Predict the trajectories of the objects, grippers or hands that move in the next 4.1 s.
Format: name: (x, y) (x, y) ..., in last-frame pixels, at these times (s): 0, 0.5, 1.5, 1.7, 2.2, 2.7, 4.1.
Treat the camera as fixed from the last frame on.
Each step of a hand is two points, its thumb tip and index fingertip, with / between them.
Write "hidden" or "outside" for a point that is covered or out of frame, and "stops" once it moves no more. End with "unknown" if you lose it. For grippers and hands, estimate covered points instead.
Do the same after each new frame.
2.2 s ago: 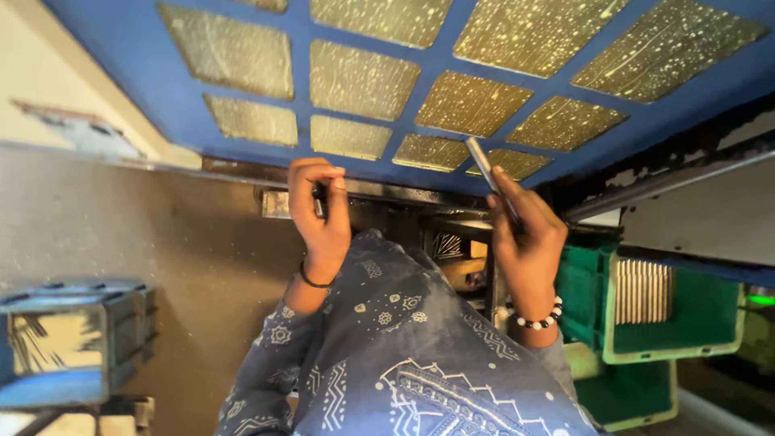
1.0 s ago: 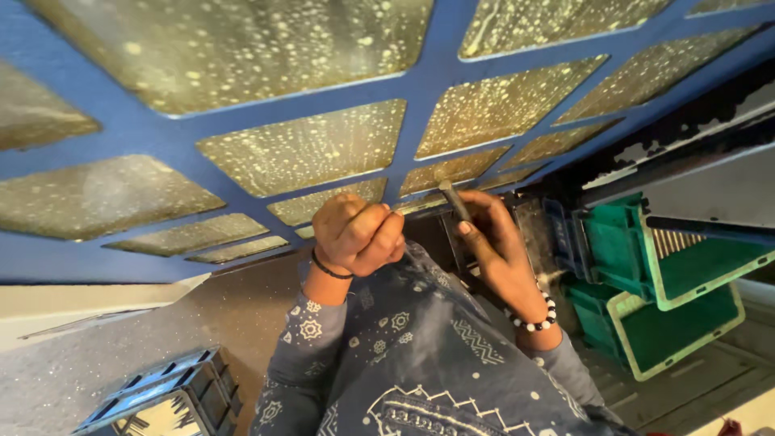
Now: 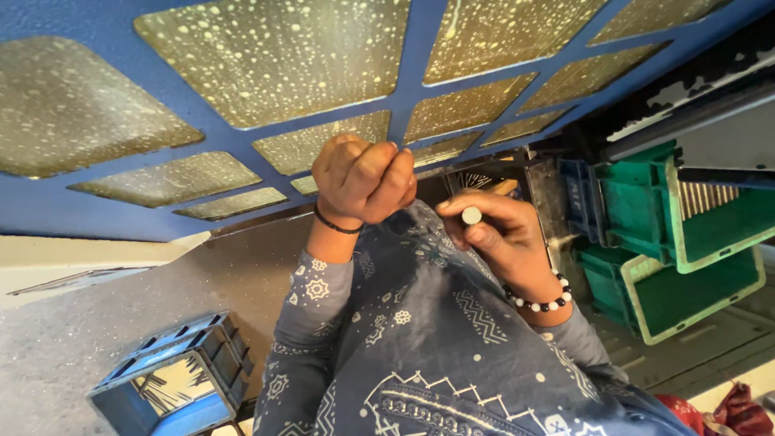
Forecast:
steel rod: (471, 219) (461, 226) (453, 233) (455, 239) (469, 224) (483, 218) (622, 209)
left hand: (405, 158)/(407, 151) (406, 156)/(408, 148) (402, 142)/(408, 145) (401, 141)/(405, 144) (398, 144)/(402, 141) (407, 156)/(405, 147) (391, 167)/(399, 159)
right hand: (472, 232)/(442, 209) (473, 231)/(433, 213) (463, 239)/(434, 234) (465, 244)/(437, 239) (486, 224)/(440, 212) (489, 226)/(462, 209) (629, 221)/(642, 188)

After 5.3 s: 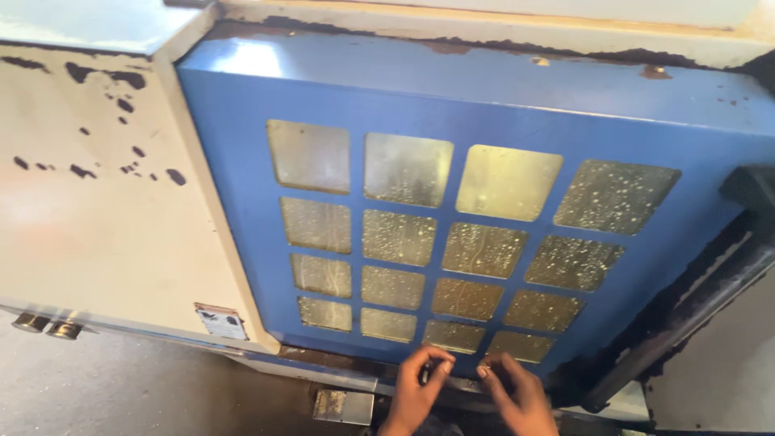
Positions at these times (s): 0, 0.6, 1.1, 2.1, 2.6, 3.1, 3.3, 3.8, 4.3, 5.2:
steel rod: (487, 373) (532, 394) (527, 386) (675, 384) (612, 367) (620, 375) (626, 372) (606, 363) (611, 369) (622, 375)
small flat metal gauge: hidden hidden (405, 417) outside hidden hidden hidden hidden hidden hidden
left hand: (449, 366)/(449, 363) (391, 368)/(396, 369) (404, 390)/(410, 386) outside (582, 411)/(589, 399) (578, 405)/(572, 350) (580, 409)/(569, 346) (574, 400)/(565, 343) (569, 396)/(553, 338) (572, 392)/(561, 342)
right hand: (483, 372)/(485, 366) (555, 359)/(528, 362) (542, 385)/(519, 368) (630, 375)/(633, 335) (592, 357)/(581, 348) (592, 370)/(574, 359) (597, 374)/(579, 369) (584, 363)/(567, 367) (591, 370)/(574, 375) (600, 372)/(581, 379)

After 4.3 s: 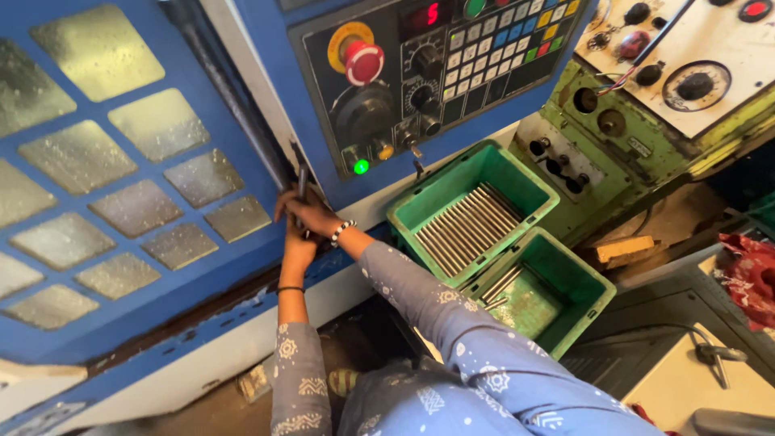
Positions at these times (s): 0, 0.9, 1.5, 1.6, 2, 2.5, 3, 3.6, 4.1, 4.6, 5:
left hand: (323, 232)/(291, 202) (322, 228)/(295, 200) (325, 229)/(299, 199) (326, 230)/(299, 200) (326, 228)/(295, 200) (327, 231)/(297, 200) (325, 227)/(302, 200) stops

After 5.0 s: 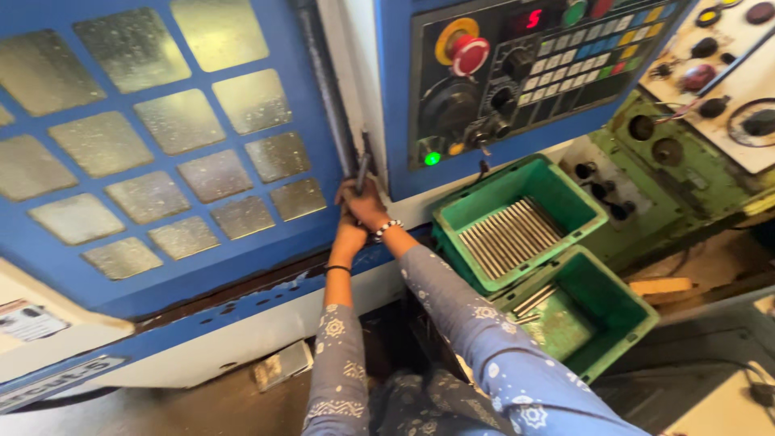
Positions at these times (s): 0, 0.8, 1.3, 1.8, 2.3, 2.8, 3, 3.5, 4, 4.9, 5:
steel rod: (361, 179) (356, 185) (358, 185) (359, 183) (368, 187) (374, 193) (373, 195) (378, 198) (365, 208) (359, 204) (361, 200)
left hand: (371, 213)/(357, 189) (366, 211)/(359, 189) (366, 212)/(357, 192) (372, 212)/(362, 193) (373, 217)/(359, 189) (371, 222)/(355, 194) (372, 227)/(358, 200) (370, 237)/(374, 229) (366, 242)/(368, 234) (367, 231)/(358, 207) (369, 227)/(359, 205)
right hand: (344, 191)/(339, 199) (343, 191)/(341, 196) (344, 191)/(343, 195) (347, 185)/(347, 184) (351, 192)/(348, 184) (358, 195)/(351, 188) (357, 197)/(352, 197) (356, 197)/(348, 200) (347, 204)/(339, 202) (341, 201)/(330, 200) (339, 201)/(328, 201)

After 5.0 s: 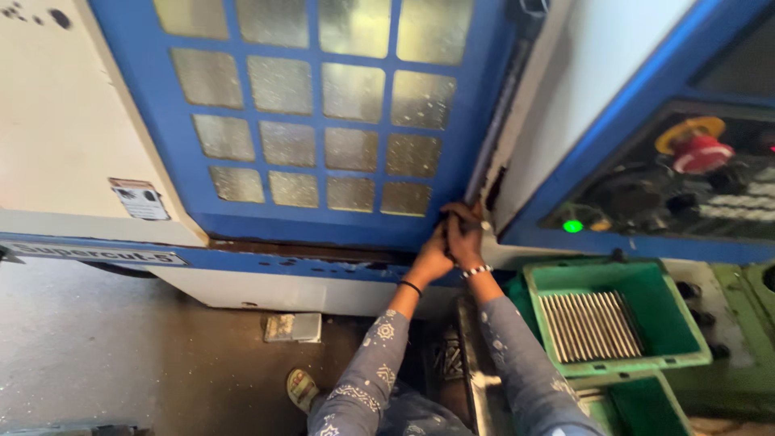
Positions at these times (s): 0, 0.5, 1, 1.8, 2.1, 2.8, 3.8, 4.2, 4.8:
right hand: (453, 216)/(445, 212) (456, 218)/(448, 213) (457, 219)/(449, 216) (461, 224)/(456, 225) stops

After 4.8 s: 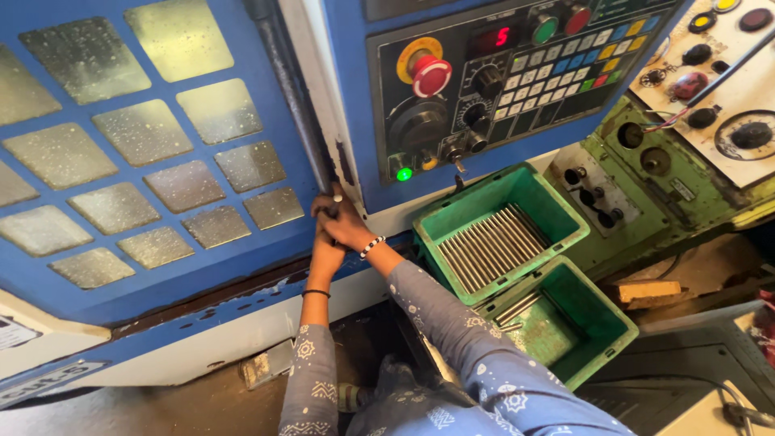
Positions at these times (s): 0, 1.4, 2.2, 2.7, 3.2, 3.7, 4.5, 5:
steel rod: (335, 205) (341, 223) (353, 233) (298, 280) (319, 352) (309, 349) (312, 362) (300, 372)
left hand: (349, 234)/(339, 211) (348, 254)/(347, 245) outside (236, 380)/(242, 373) (330, 354)/(338, 360) (310, 342)/(318, 353) (313, 354)/(319, 367) (305, 363)/(311, 375)
right hand: (322, 215)/(319, 215) (321, 225)/(316, 226) (336, 231)/(329, 230) (305, 294)/(293, 254) (325, 362)/(335, 312) outside/(430, 422) outside (386, 392)/(395, 392)

